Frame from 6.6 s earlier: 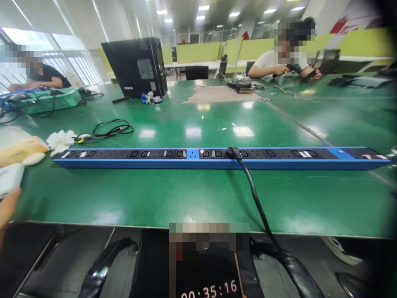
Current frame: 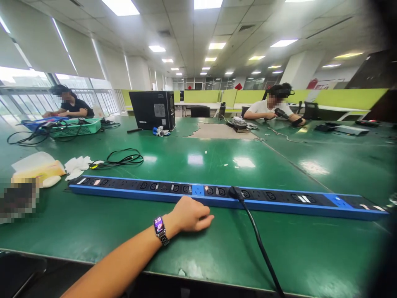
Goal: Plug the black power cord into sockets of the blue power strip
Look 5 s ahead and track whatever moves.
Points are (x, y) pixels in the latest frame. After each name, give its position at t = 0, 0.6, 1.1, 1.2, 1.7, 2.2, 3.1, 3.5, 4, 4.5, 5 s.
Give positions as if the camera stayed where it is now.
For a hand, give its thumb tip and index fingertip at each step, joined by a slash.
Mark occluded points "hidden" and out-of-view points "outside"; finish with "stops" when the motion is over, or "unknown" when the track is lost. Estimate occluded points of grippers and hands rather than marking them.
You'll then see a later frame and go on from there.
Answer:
black power cord with plug: (236, 193) (236, 193) (243, 179) (264, 163) (189, 183) (139, 157) (198, 191) (243, 185) (233, 190) (163, 179) (164, 185)
left hand: (211, 217)/(199, 220) (198, 203)/(194, 210) (198, 199)/(194, 182) (198, 200)/(194, 183) (189, 186)/(189, 178) (143, 161)/(138, 153) (199, 203)/(200, 175) (198, 202)/(197, 177) (224, 204)/(224, 182) (169, 177)/(169, 168) (164, 194)/(158, 167)

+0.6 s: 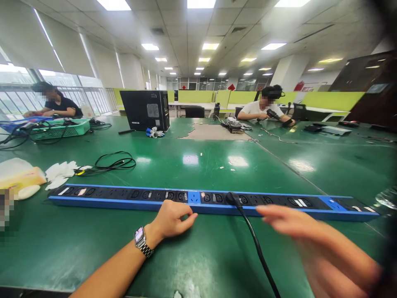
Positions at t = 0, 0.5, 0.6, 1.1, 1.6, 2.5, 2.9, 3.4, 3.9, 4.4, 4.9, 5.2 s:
black power cord with plug: (233, 199) (241, 186) (264, 169) (184, 192) (128, 164) (194, 198) (241, 192) (231, 196) (155, 186) (157, 193) (197, 193) (196, 199)
left hand: (194, 213)/(189, 220) (194, 207)/(190, 188) (194, 208)/(190, 189) (185, 195)/(184, 185) (132, 168)/(127, 159) (194, 210)/(195, 181) (194, 209)/(192, 183) (221, 212)/(221, 188) (163, 185)/(162, 175) (157, 202)/(151, 173) (160, 204)/(154, 176) (199, 204)/(202, 190)
right hand: (286, 223)/(263, 219) (243, 186)/(258, 203) (260, 173)/(273, 191) (180, 191)/(192, 200) (232, 189)/(231, 202) (198, 192)/(202, 187) (239, 188)/(233, 185) (233, 192)/(230, 192) (246, 191)/(242, 196) (151, 196)/(165, 189) (198, 192)/(195, 191) (206, 182)/(201, 185)

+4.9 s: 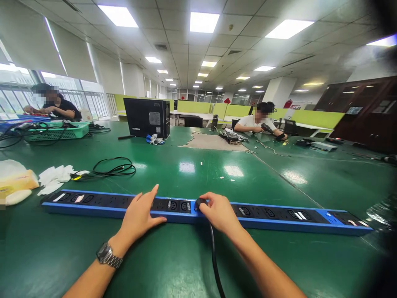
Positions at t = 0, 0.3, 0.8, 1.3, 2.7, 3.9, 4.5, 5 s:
black power cord with plug: (202, 204) (201, 211) (161, 202) (218, 186) (202, 203) (233, 209) (157, 204) (160, 204)
left hand: (163, 215)/(158, 185) (204, 216)/(207, 201) (165, 203)/(166, 193) (163, 218)/(157, 185) (195, 215)/(201, 196) (238, 225)/(232, 199) (159, 205)/(161, 195) (159, 221)/(154, 185)
right hand: (202, 204)/(199, 202) (211, 194)/(205, 196) (215, 198)/(211, 199) (210, 189)/(205, 184) (191, 208)/(193, 206) (239, 206)/(234, 205) (243, 202)/(243, 202) (159, 200)/(162, 201)

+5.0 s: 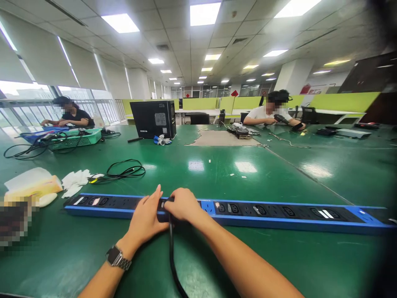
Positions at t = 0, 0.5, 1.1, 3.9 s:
black power cord with plug: (169, 204) (207, 206) (164, 209) (186, 190)
left hand: (170, 220)/(162, 186) (207, 219)/(206, 194) (172, 207)/(172, 197) (194, 190)/(194, 185)
right hand: (168, 200)/(171, 201) (206, 202)/(206, 204) (217, 197)/(218, 202) (267, 197)/(264, 198)

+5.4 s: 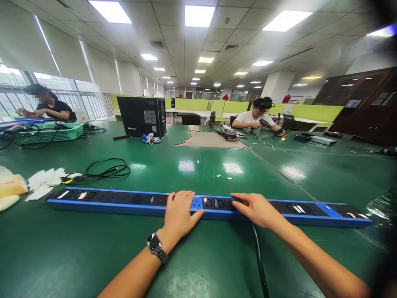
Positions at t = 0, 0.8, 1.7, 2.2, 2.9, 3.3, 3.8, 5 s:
black power cord with plug: (235, 204) (160, 200) (199, 202) (192, 202) (153, 201) (158, 195) (232, 200) (197, 199)
left hand: (205, 212)/(200, 195) (165, 209)/(165, 190) (195, 211)/(194, 186) (198, 201)/(200, 193) (159, 201)/(163, 192) (154, 202)/(153, 177) (171, 206)/(169, 186) (195, 204)/(198, 195)
right hand: (233, 201)/(229, 197) (192, 191)/(194, 190) (195, 196)/(195, 204) (208, 195)/(208, 197) (197, 193)/(196, 199) (151, 193)/(157, 195) (232, 197)/(229, 196) (239, 193)/(234, 197)

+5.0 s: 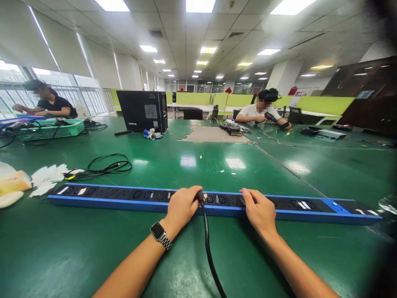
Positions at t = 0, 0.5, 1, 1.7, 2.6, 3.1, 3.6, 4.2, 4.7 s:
black power cord with plug: (200, 196) (243, 193) (246, 198) (155, 195) (244, 203) (207, 197) (206, 193) (239, 190) (154, 198)
left hand: (198, 201)/(201, 192) (201, 211)/(194, 181) (241, 197)/(243, 187) (161, 211)/(150, 179) (246, 204)/(246, 196) (182, 210)/(179, 190) (210, 194)/(214, 182) (191, 211)/(186, 183) (156, 204)/(158, 184)
right hand: (244, 190)/(239, 194) (234, 190)/(230, 193) (250, 194)/(247, 193) (158, 193)/(163, 195) (270, 198)/(261, 199) (211, 194)/(212, 204) (235, 188)/(229, 189) (234, 189)/(230, 188) (155, 192)/(159, 192)

